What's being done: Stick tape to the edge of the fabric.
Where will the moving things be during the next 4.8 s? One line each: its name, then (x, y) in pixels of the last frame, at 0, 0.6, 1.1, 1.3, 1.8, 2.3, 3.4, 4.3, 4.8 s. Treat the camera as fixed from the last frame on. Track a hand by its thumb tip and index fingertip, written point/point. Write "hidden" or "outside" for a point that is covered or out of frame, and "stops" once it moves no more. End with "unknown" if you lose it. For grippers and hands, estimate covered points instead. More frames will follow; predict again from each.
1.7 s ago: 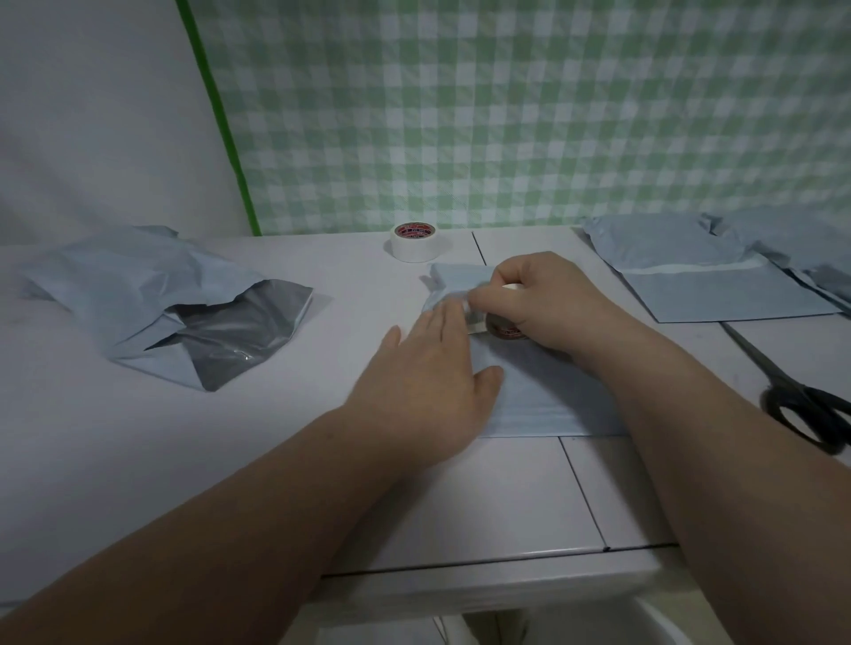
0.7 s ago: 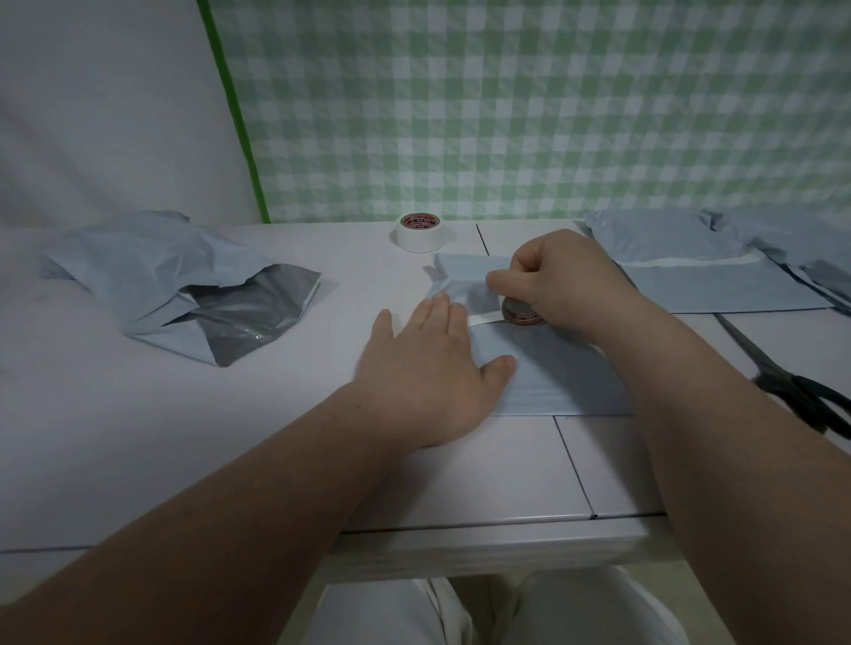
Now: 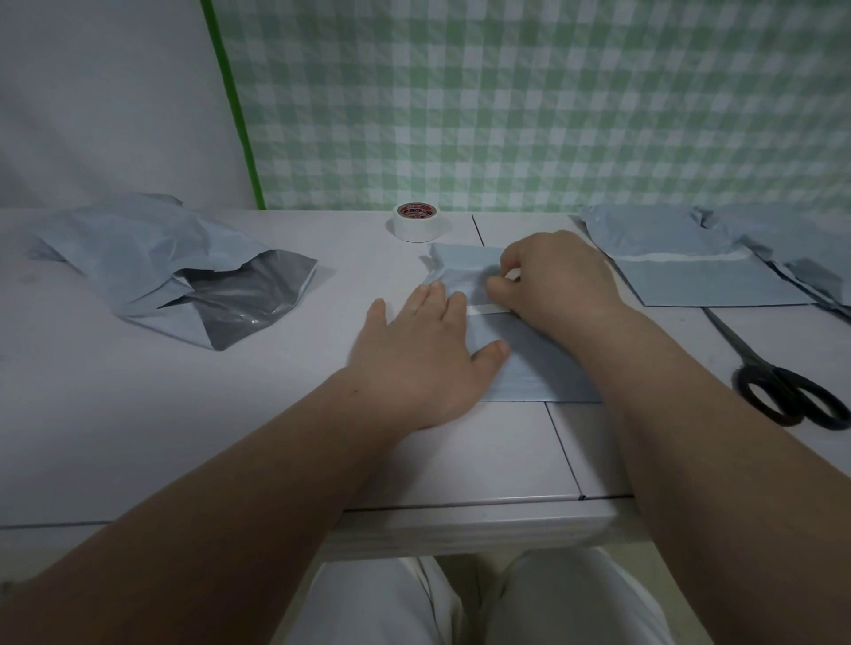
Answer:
thin white tape roll with red core: (523, 292) (529, 287) (526, 286) (534, 283) (548, 280) (546, 289) (543, 295) (536, 297) (567, 300)
light blue plastic mailer bag: (511, 326) (511, 326) (511, 326) (511, 326) (511, 326) (511, 326) (518, 327) (530, 340) (530, 340)
left hand: (499, 336)/(460, 284) (517, 326)/(474, 281) (542, 343)/(494, 284) (545, 343)/(493, 287) (544, 344)/(492, 291) (549, 346)/(505, 290) (534, 354)/(513, 300) (536, 354)/(514, 292) (540, 357)/(507, 295)
right hand: (498, 274)/(516, 291) (516, 292)/(526, 278) (538, 280)/(530, 276) (551, 273)/(532, 259) (576, 263)/(542, 239) (568, 272)/(538, 257) (557, 302)/(538, 282) (548, 304)/(533, 280) (589, 291)/(572, 265)

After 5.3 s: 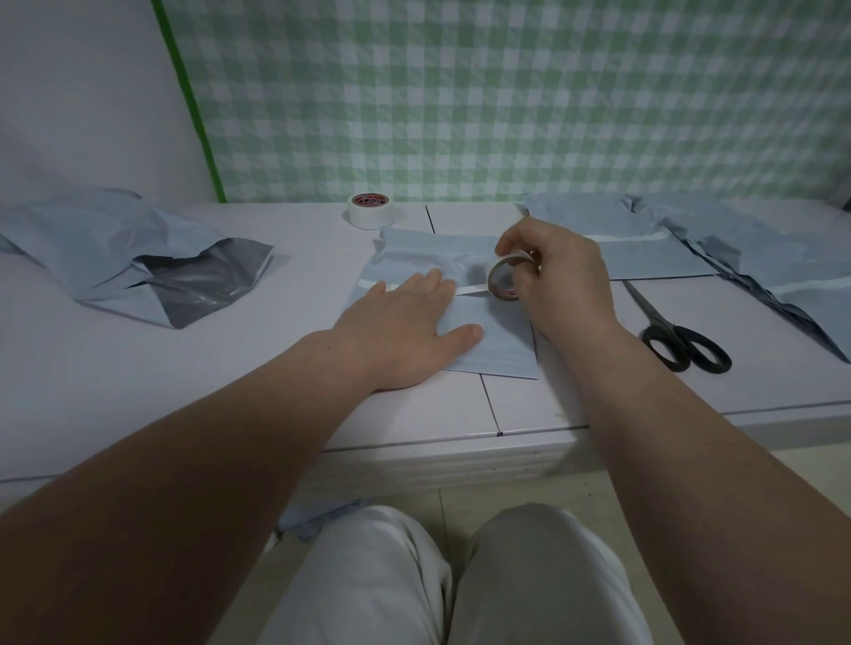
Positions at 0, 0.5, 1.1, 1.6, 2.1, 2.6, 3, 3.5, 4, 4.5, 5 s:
thin white tape roll with red core: (509, 277) (498, 279) (501, 280) (503, 279) (502, 279) (502, 273) (526, 274) (533, 289) (526, 285) (533, 288) (553, 291)
left hand: (476, 323)/(453, 276) (491, 328)/(479, 282) (477, 315)/(461, 281) (402, 300)/(376, 271) (486, 309)/(471, 263) (500, 318)/(485, 276) (500, 319)/(480, 275) (502, 319)/(482, 278) (502, 317)/(510, 284) stops
right hand: (527, 266)/(498, 252) (517, 265)/(480, 255) (526, 282)/(479, 248) (530, 279)/(484, 246) (526, 280)/(481, 236) (502, 259)/(500, 241) (527, 263)/(512, 246) (524, 260)/(520, 270) (503, 261)/(502, 270) (531, 266)/(524, 259) (542, 247)/(540, 255)

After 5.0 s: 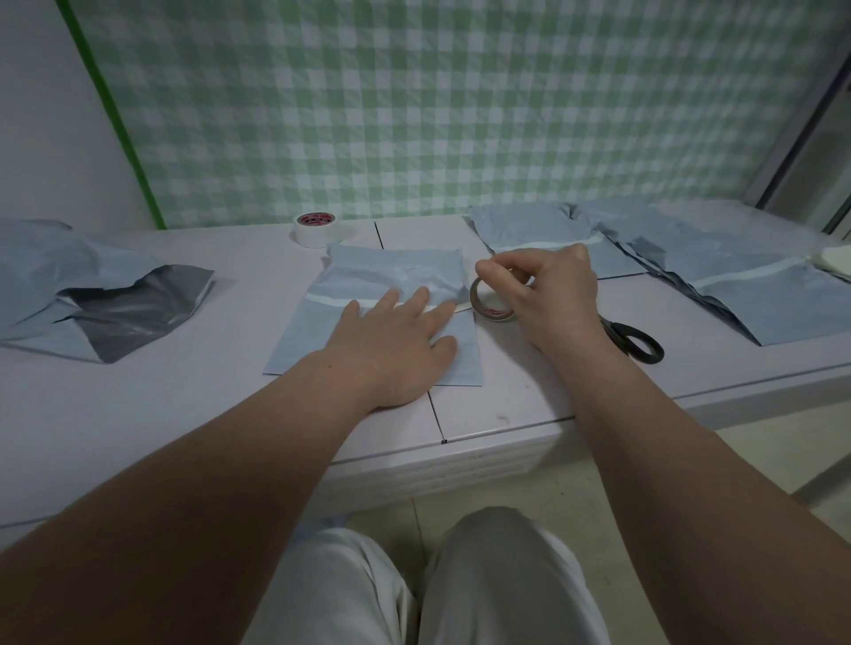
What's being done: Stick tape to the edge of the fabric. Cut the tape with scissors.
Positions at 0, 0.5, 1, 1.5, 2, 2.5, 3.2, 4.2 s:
thin white tape roll with red core: (493, 298) (487, 296) (481, 289) (483, 289) (491, 291) (489, 295) (443, 280) (430, 275)
black-handled scissors: (610, 328) (610, 328) (610, 328) (610, 328) (610, 328) (597, 323) (548, 329) (504, 313)
left hand: (448, 331)/(452, 294) (453, 328)/(468, 298) (457, 326)/(463, 299) (380, 310)/(362, 297) (390, 286)/(373, 255) (475, 293)/(471, 263) (421, 287)/(446, 277) (414, 279)/(428, 283)
right hand: (479, 256)/(479, 264) (476, 268)/(473, 277) (473, 269)/(474, 277) (478, 270)/(477, 278) (489, 289)/(477, 246) (616, 319)/(606, 308) (553, 339)/(570, 312) (507, 290)/(499, 324)

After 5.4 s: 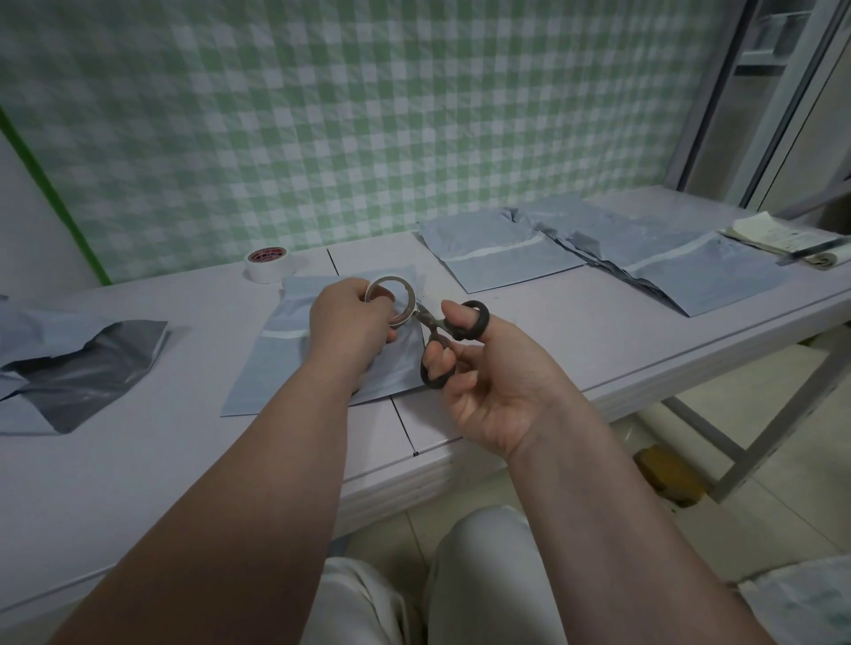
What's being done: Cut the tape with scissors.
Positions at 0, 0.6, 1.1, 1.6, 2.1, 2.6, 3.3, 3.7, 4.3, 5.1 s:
thin white tape roll with red core: (390, 302) (389, 301) (349, 277) (217, 315) (210, 330) (203, 345) stops
black-handled scissors: (436, 327) (440, 337) (481, 315) (458, 324) (480, 328) stops
light blue plastic mailer bag: (316, 340) (316, 340) (316, 340) (316, 340) (316, 340) (316, 340) (316, 340) (342, 320) (409, 214) (538, 248)
left hand: (378, 300)/(389, 304) (378, 300)/(386, 305) (327, 256)/(348, 292) (211, 318)/(213, 319) (200, 365)/(219, 349) (352, 330)/(357, 331) (341, 345)/(308, 317) (308, 327)/(304, 313) (381, 249)/(387, 248) (515, 275)/(481, 239)
right hand: (432, 307)/(427, 331) (430, 315)/(432, 331) (486, 325)/(482, 320) (478, 326)/(478, 319) (335, 341)/(344, 333) (330, 374)/(321, 314) (381, 333)/(390, 342) (395, 305)/(401, 314) (439, 204)/(420, 182) (556, 238)/(530, 236)

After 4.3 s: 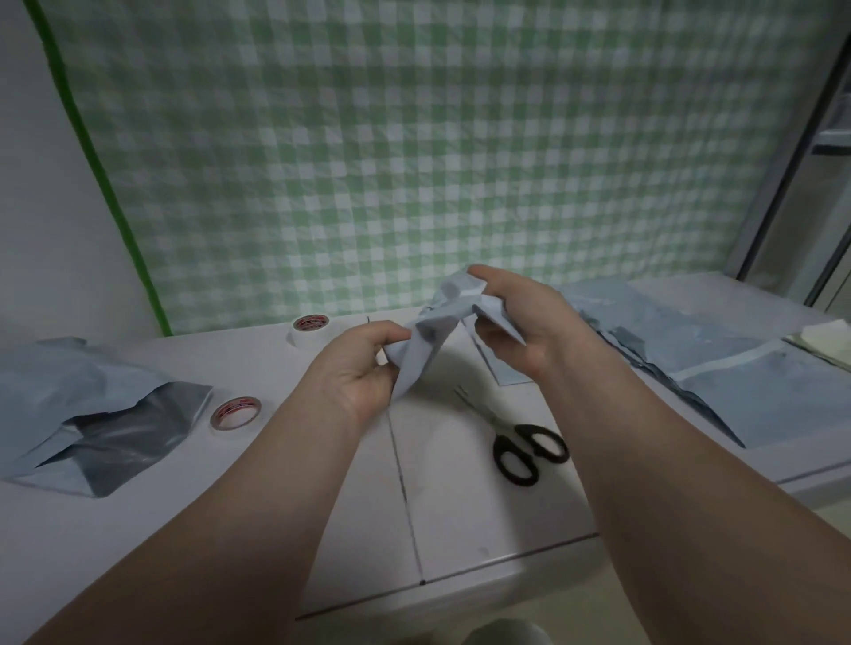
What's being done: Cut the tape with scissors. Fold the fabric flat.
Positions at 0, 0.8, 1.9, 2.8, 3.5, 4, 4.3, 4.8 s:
light blue plastic mailer bag: (445, 319) (579, 343) (586, 352) stops
light blue mailer bag with gray lining: (73, 412) (73, 412) (73, 412) (121, 288) (377, 304) (375, 370) (398, 374) (383, 413)
left hand: (416, 343)/(423, 336) (552, 369)/(520, 325) (174, 393)/(162, 383) (32, 253)/(39, 217) (319, 285)/(356, 252) (325, 339)/(365, 308) (320, 354)/(371, 311) (260, 450)/(300, 415)
right hand: (478, 301)/(462, 274) (599, 331)/(571, 325) (342, 383)/(339, 368) (232, 361)/(238, 325) (388, 336)/(376, 325) (394, 342)/(389, 362) (349, 335)/(367, 317) (470, 441)/(440, 418)

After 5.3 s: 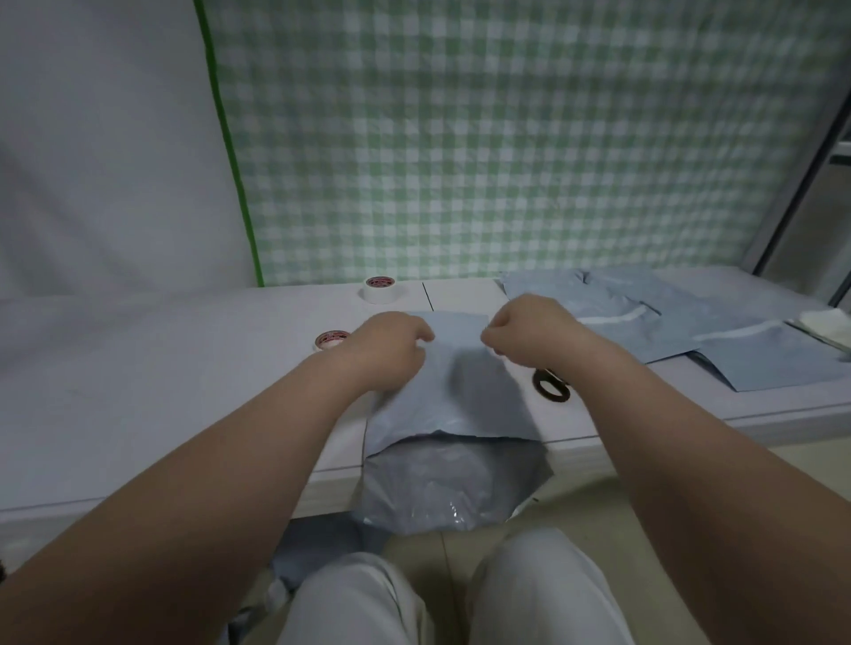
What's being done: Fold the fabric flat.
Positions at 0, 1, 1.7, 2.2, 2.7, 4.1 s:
light blue mailer bag with gray lining: (452, 416) (443, 419) (439, 419) (437, 403) stops
left hand: (418, 344)/(428, 335) (447, 336)/(439, 334) (435, 365)/(440, 332) (431, 353)/(435, 326) (436, 375)/(415, 337) (411, 503)/(434, 440)
right hand: (493, 336)/(495, 358) (458, 344)/(459, 333) (441, 359)/(434, 345) (440, 354)/(441, 324) (445, 364)/(470, 349) (477, 492)/(472, 457)

